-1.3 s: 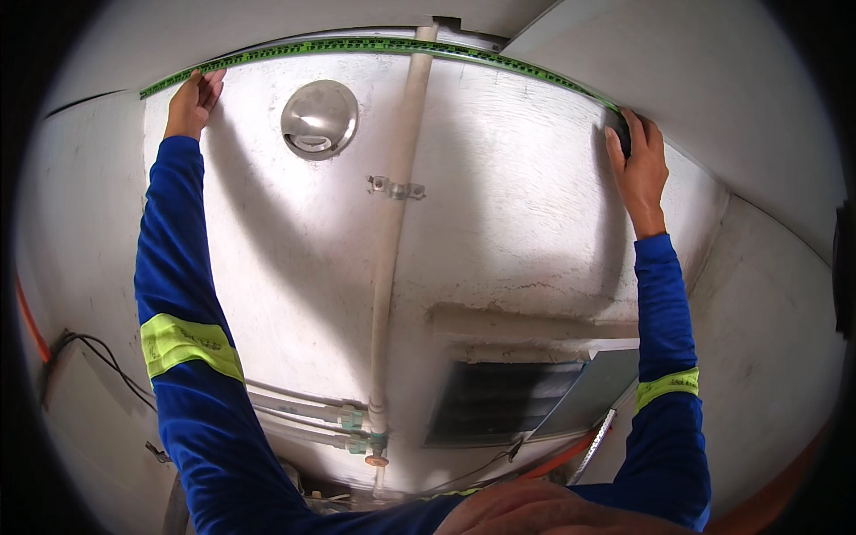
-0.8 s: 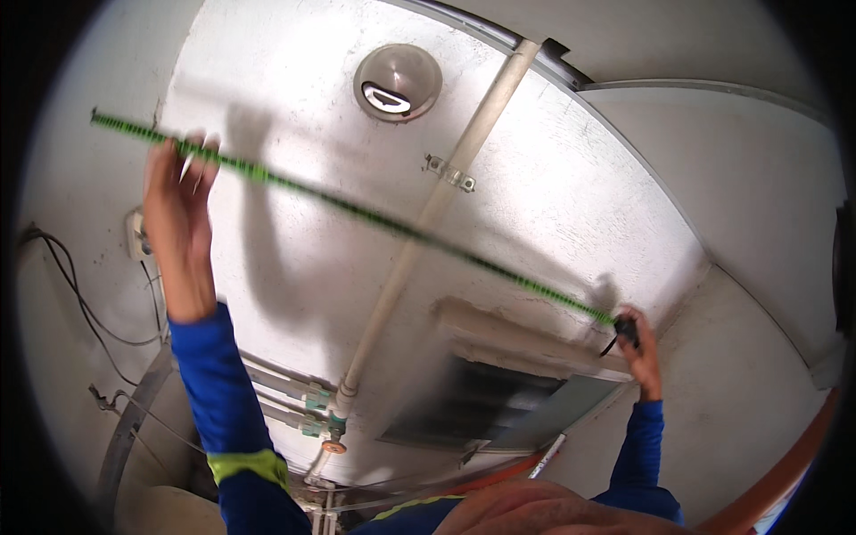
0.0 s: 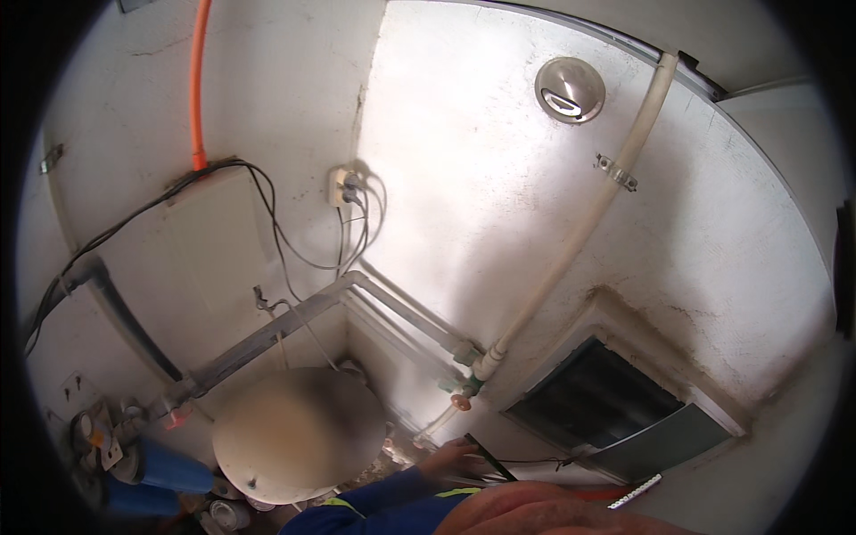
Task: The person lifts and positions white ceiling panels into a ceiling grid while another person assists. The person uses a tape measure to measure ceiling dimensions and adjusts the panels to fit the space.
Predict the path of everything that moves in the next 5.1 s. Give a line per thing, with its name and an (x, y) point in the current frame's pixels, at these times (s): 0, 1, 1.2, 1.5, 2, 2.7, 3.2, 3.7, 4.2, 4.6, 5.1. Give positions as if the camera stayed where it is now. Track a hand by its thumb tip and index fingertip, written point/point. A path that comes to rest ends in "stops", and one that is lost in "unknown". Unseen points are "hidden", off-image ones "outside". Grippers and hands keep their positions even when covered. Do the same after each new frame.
black tape measure with green blade: (487, 459) hidden hidden hidden hidden (506, 485) (501, 484) (492, 497) hidden hidden hidden
left hand: (476, 446)/(480, 439) (490, 495)/(490, 492) (488, 494)/(487, 491) (488, 481)/(485, 478) (483, 484)/(482, 478) (495, 486)/(491, 483) (489, 483)/(485, 480) (488, 486)/(486, 484) (428, 284)/(406, 256) unknown
right hand: (555, 486)/(556, 478) (506, 445)/(503, 447) (504, 442)/(500, 445) (498, 437)/(494, 443) (492, 441)/(486, 451) (508, 479)/(503, 473) (508, 473)/(497, 473) (493, 491)/(491, 496) (471, 412)/(459, 386) unknown

